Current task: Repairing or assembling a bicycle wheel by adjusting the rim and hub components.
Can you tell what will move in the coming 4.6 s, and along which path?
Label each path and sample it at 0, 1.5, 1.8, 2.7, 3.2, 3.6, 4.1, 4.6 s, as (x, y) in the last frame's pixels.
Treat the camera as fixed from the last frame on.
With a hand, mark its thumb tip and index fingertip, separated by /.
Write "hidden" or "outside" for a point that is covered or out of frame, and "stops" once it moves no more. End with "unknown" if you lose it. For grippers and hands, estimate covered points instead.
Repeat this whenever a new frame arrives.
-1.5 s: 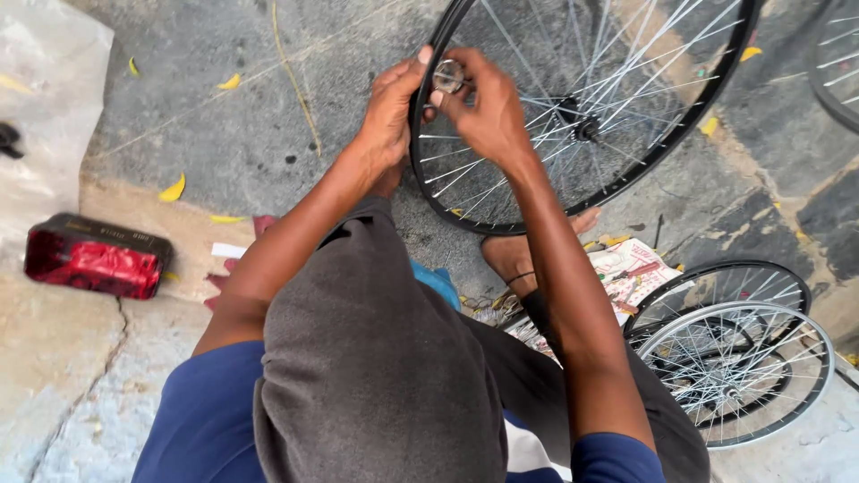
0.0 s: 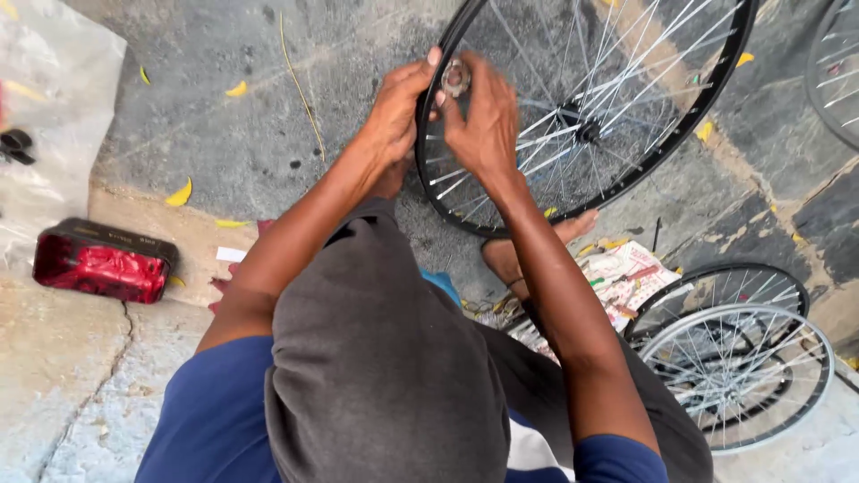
black-rimmed bicycle wheel: (580, 115) (586, 106) (585, 108) (592, 112) (589, 105) (586, 102) stops
right hand: (449, 88)/(466, 56) (464, 96)/(471, 65) (452, 91)/(466, 75) (458, 101)/(469, 82) (458, 80)/(473, 61) (454, 85)/(465, 52) (455, 77)/(462, 51) (451, 76)/(467, 56)

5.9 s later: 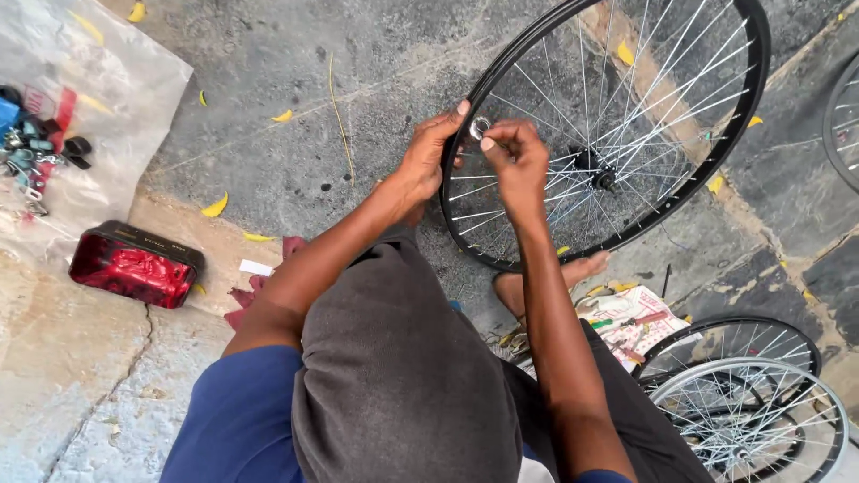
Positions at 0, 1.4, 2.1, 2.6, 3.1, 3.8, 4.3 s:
black-rimmed bicycle wheel: (595, 158) (602, 164) (598, 206) (592, 202) (586, 188) (578, 190) (581, 199)
round metal spoke wrench: (481, 129) (480, 134) (483, 163) (478, 160) (472, 148) (499, 154) (475, 143)
left hand: (461, 104)/(470, 122) (466, 113)/(475, 133) (465, 135)/(480, 153) (462, 131)/(476, 148) (455, 122)/(462, 145) (460, 110)/(450, 131) (451, 115)/(453, 129)
right hand: (476, 141)/(484, 127) (479, 150)/(499, 128) (479, 183)/(490, 168) (479, 166)/(489, 153) (468, 162)/(480, 144) (488, 154)/(504, 151) (470, 146)/(480, 128)

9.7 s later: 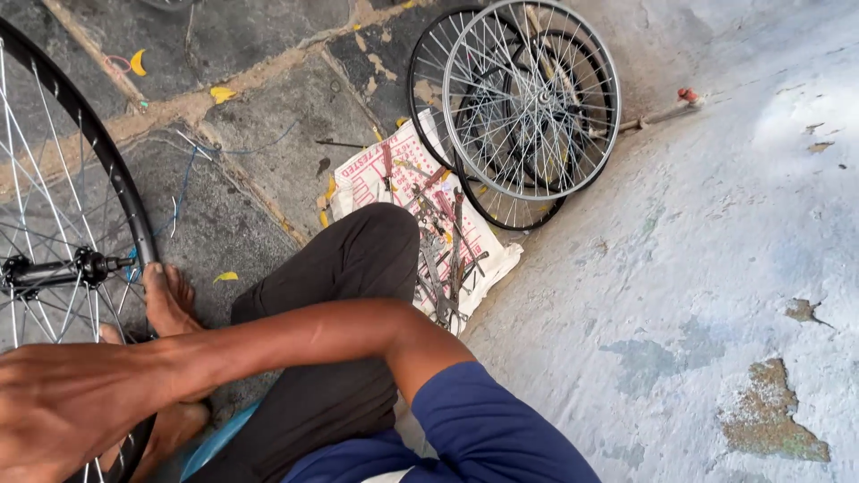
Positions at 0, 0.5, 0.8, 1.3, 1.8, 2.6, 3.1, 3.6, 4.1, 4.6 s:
black-rimmed bicycle wheel: hidden (57, 276) (46, 299) (11, 355) (40, 346) (35, 355) (36, 383) (48, 376) (44, 337) (50, 343)
round metal spoke wrench: hidden hidden hidden outside outside outside outside outside outside (18, 415)
right hand: (1, 471)/outside outside/(9, 457) outside outside outside outside outside outside (7, 447)/outside (12, 428)/(4, 396)

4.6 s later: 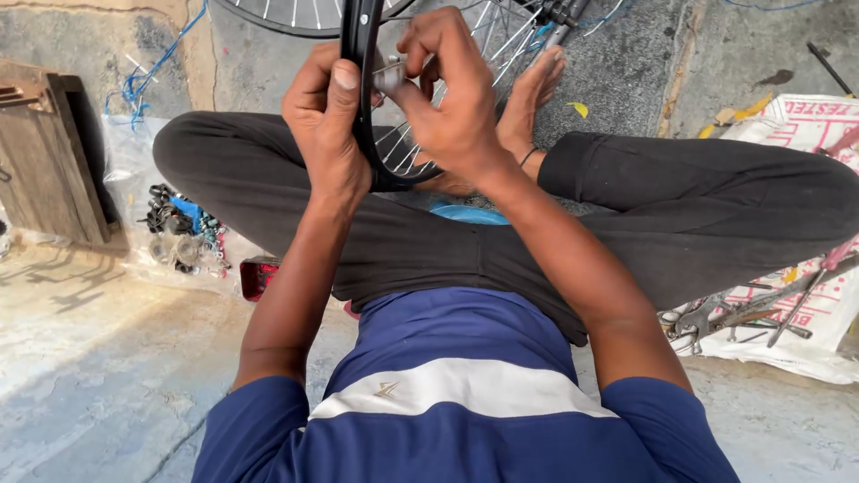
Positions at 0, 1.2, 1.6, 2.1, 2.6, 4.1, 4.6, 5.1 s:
black-rimmed bicycle wheel: (456, 40) (461, 13) (467, 12) (462, 20) (475, 6) (470, 23) (466, 38) (471, 35)
round metal spoke wrench: (389, 76) (395, 69) (387, 45) (392, 37) (389, 47) (423, 63) (380, 64) (386, 56)
left hand: (341, 62)/(357, 61) (348, 55)/(354, 46) (342, 35)/(361, 28) (366, 54)/(383, 65) (358, 44)/(377, 54) (345, 11)/(335, 60) (338, 47)/(350, 57) (341, 44)/(352, 57)
right hand: (379, 82)/(396, 52) (392, 84)/(390, 42) (384, 58)/(402, 41) (400, 63)/(413, 8) (402, 59)/(417, 18) (410, 66)/(427, 36) (378, 98)/(379, 51) (380, 65)/(393, 16)

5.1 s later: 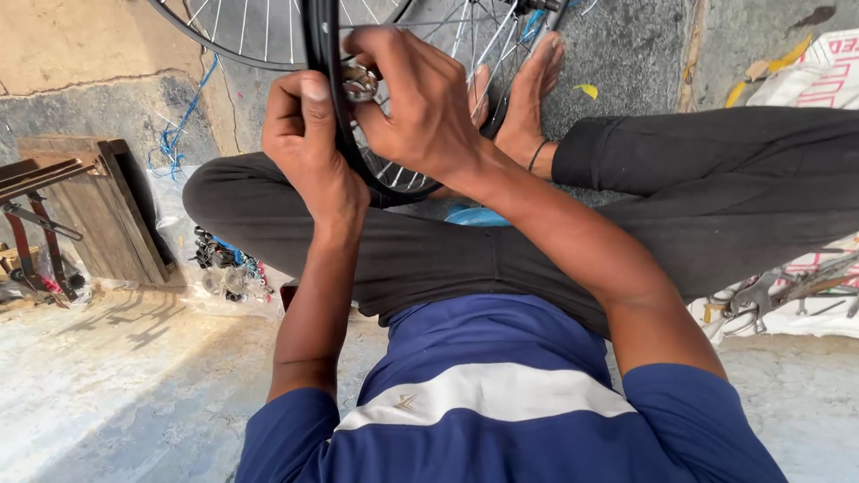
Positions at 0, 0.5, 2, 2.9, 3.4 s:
black-rimmed bicycle wheel: (436, 47) (431, 48) (434, 42) (445, 38) (418, 28)
round metal spoke wrench: (357, 82) (345, 92) hidden hidden (400, 67)
left hand: (314, 79)/(331, 88) (303, 84)/(326, 82) (311, 79)/(338, 87) (316, 71)/(344, 95) (312, 73)/(331, 114)
right hand: (355, 91)/(355, 45) (348, 98)/(351, 71) (360, 87)/(354, 61) (373, 88)/(373, 74) (406, 79)/(416, 35)

